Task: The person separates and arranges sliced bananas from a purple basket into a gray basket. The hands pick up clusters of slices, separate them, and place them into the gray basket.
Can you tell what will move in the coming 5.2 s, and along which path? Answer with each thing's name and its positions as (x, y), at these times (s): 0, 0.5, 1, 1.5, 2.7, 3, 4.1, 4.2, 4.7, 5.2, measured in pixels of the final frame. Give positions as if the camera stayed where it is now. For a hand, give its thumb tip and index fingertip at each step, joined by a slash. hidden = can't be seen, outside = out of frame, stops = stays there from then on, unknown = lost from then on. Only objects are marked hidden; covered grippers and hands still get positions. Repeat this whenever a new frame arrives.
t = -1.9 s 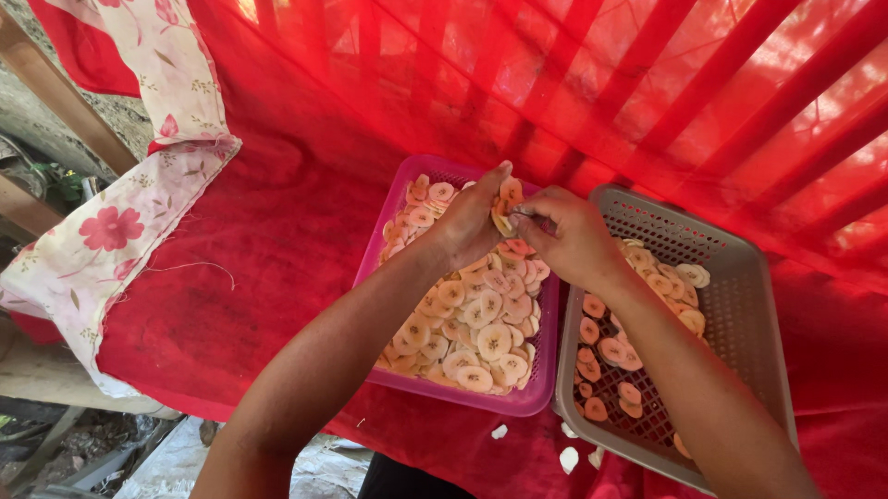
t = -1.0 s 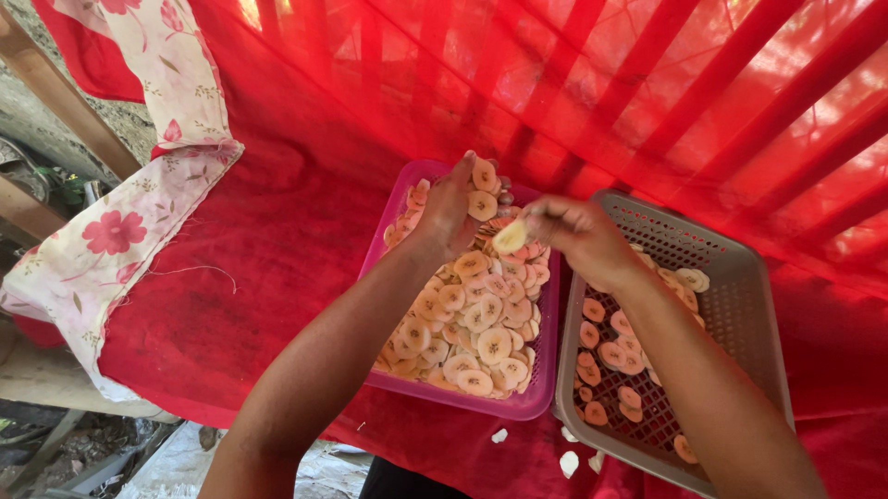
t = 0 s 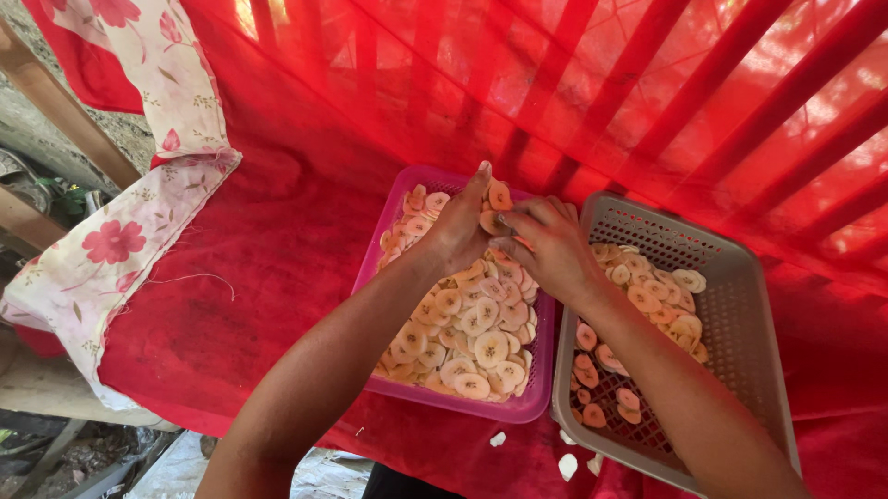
small bunch of banana slices: (495, 208) (497, 212) (480, 183) (501, 201) (510, 213) (513, 217) (508, 218) (509, 218) (491, 197) (505, 201)
banana slice: hidden (508, 209) (509, 247) hidden hidden hidden hidden hidden hidden hidden
left hand: (481, 167)/(506, 198) (492, 171)/(518, 197) (467, 163)/(494, 169) (493, 178)/(520, 186) (511, 196)/(531, 209) (517, 197)/(536, 209) (528, 219)/(535, 221) (527, 222)/(536, 219) (493, 182)/(512, 185) (498, 201)/(526, 201)
right hand: (500, 249)/(500, 218) (519, 219)/(521, 208) (528, 244)/(525, 237) (517, 233)/(522, 220) (524, 215)/(527, 206) (532, 212)/(527, 212) (531, 216)/(525, 215) (532, 215)/(528, 217) (545, 205)/(541, 208) (523, 231)/(530, 197)

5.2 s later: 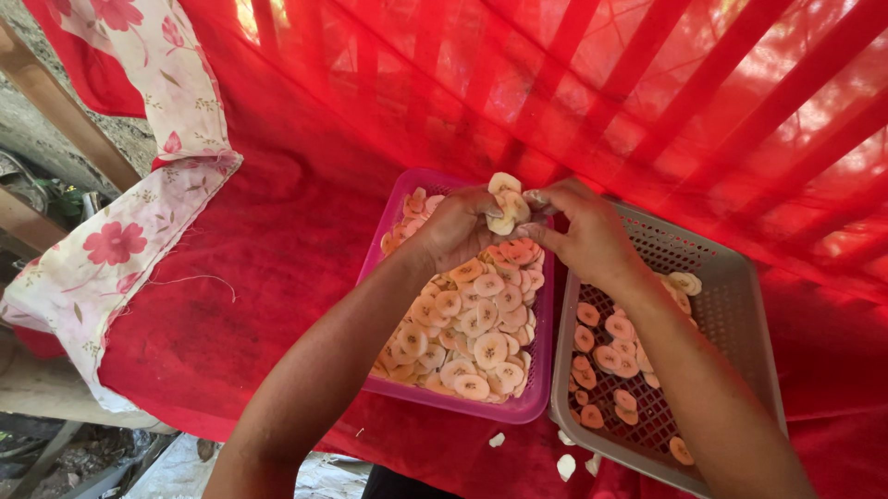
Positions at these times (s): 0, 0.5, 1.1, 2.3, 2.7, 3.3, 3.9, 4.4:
left hand: (499, 202)/(526, 203) (486, 181)/(508, 188) (498, 173)/(532, 210) (493, 164)/(520, 183) (496, 171)/(519, 186) (503, 178)/(532, 191) (481, 167)/(515, 182) (499, 182)/(524, 195)
right hand: (523, 232)/(530, 198) (534, 238)/(529, 235) (522, 241)/(521, 211) (509, 240)/(520, 203) (515, 228)/(517, 201) (543, 194)/(535, 194) (517, 234)/(522, 218) (523, 221)/(520, 200)

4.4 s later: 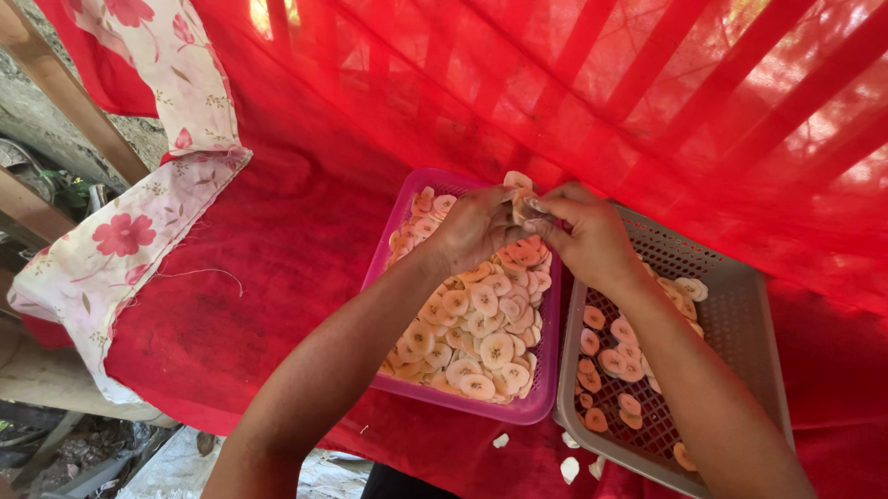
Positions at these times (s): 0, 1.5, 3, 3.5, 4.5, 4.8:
banana slice: hidden hidden hidden hidden (528, 219) (518, 255)
right hand: (531, 225)/(528, 203) (515, 234)/(537, 197) (537, 220)/(543, 198) (552, 204)/(546, 203) (544, 210)/(544, 200) (533, 247)/(531, 244)

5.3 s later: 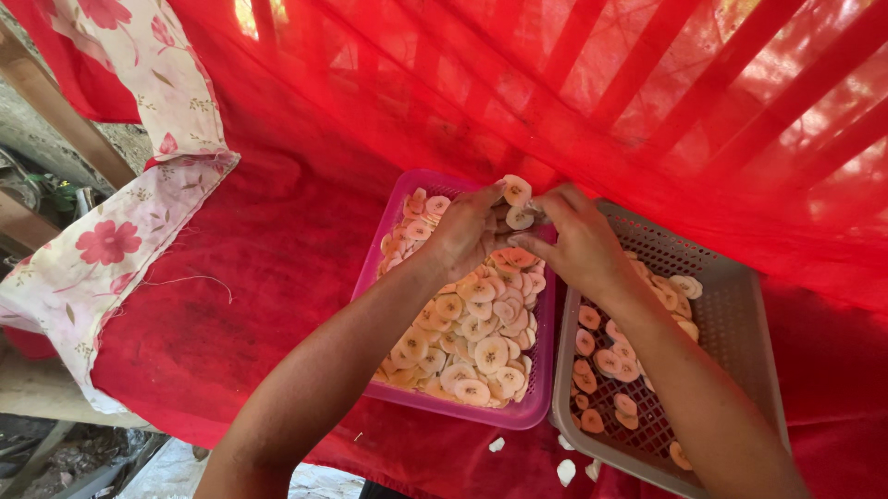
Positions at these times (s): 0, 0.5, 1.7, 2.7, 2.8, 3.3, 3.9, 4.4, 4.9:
large bunch of banana slices: hidden hidden hidden hidden hidden hidden (656, 262) (595, 214) (549, 196)
left hand: (497, 183)/(527, 200) (493, 187)/(519, 200) (484, 183)/(499, 180) (527, 190)/(538, 179) (525, 193)/(535, 179) (533, 204)/(545, 189) (536, 208)/(551, 196) (542, 184)/(581, 221) (525, 165)/(559, 182)
right hand: (517, 241)/(533, 205) (524, 232)/(528, 228) (516, 248)/(524, 239) (598, 294)/(628, 235) (598, 301)/(612, 252) (630, 306)/(638, 254) (650, 266)/(654, 246) (600, 209)/(601, 191) (563, 182)/(562, 167)

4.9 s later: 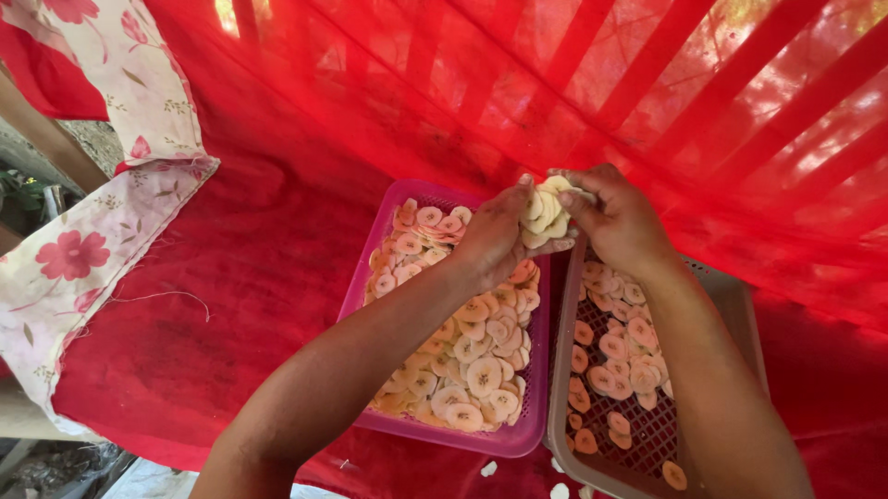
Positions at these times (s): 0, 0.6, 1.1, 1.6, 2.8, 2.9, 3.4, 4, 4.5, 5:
large bunch of banana slices: (547, 211) (529, 193) (518, 180) (522, 182) (547, 217) (545, 213) (531, 199) (531, 207) (530, 204) (533, 200)
banana slice: hidden (579, 197) (546, 236) (509, 278) hidden hidden hidden hidden hidden hidden
banana slice: hidden hidden hidden hidden (581, 175) (596, 163) hidden hidden hidden hidden
banana slice: hidden hidden hidden hidden hidden hidden (542, 183) (548, 188) (561, 188) (522, 277)
left hand: (523, 179)/(556, 197) (518, 169)/(537, 175) (505, 159)/(519, 166) (509, 160)/(522, 168) (540, 193)/(557, 200) (537, 187)/(556, 194) (518, 175)/(536, 185) (527, 176)/(541, 187) (530, 187)/(538, 190) (520, 176)/(538, 182)
right hand: (561, 196)/(560, 181) (582, 188)/(571, 184) (552, 221)/(536, 217) (533, 252)/(518, 249) (596, 170)/(602, 168) (613, 161)/(618, 161) (558, 220)/(552, 190) (561, 198)/(558, 185) (579, 178)/(575, 177) (533, 262)/(525, 252)

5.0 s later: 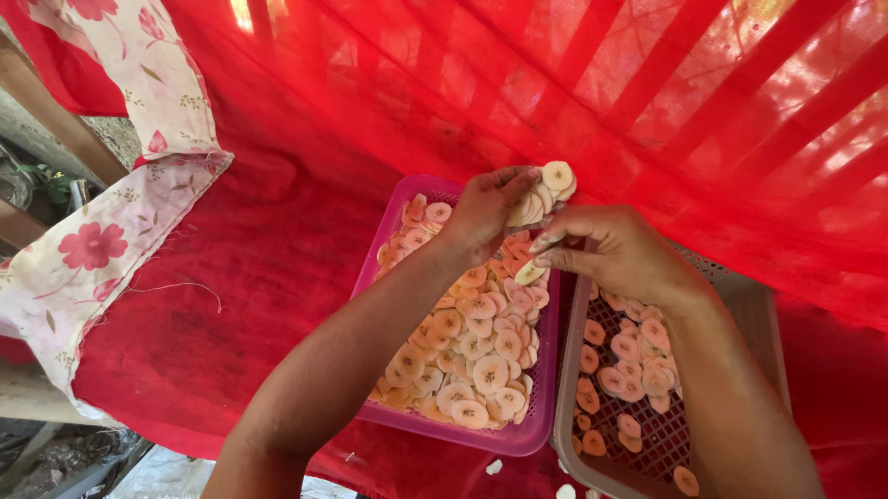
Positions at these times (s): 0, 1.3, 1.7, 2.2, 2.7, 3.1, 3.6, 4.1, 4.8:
large bunch of banana slices: (542, 194) (538, 193) (541, 203) (536, 201) (550, 204) (547, 205) (541, 190) (518, 190) (541, 212)
banana slice: hidden hidden hidden hidden hidden hidden (558, 166) (558, 196) hidden
left hand: (529, 170)/(548, 176) (528, 171)/(546, 180) (540, 180)/(559, 193) (536, 178)/(551, 183) (552, 189)/(563, 197) (553, 186)/(563, 189) (540, 179)/(552, 185) (504, 149)/(531, 168) (535, 210)/(542, 171)
right hand: (541, 257)/(533, 247) (571, 217)/(568, 180) (583, 201)/(583, 183) (583, 197)/(581, 176) (574, 198)/(582, 172) (591, 175)/(583, 175) (570, 213)/(559, 211) (587, 186)/(576, 182) (563, 203)/(565, 182)

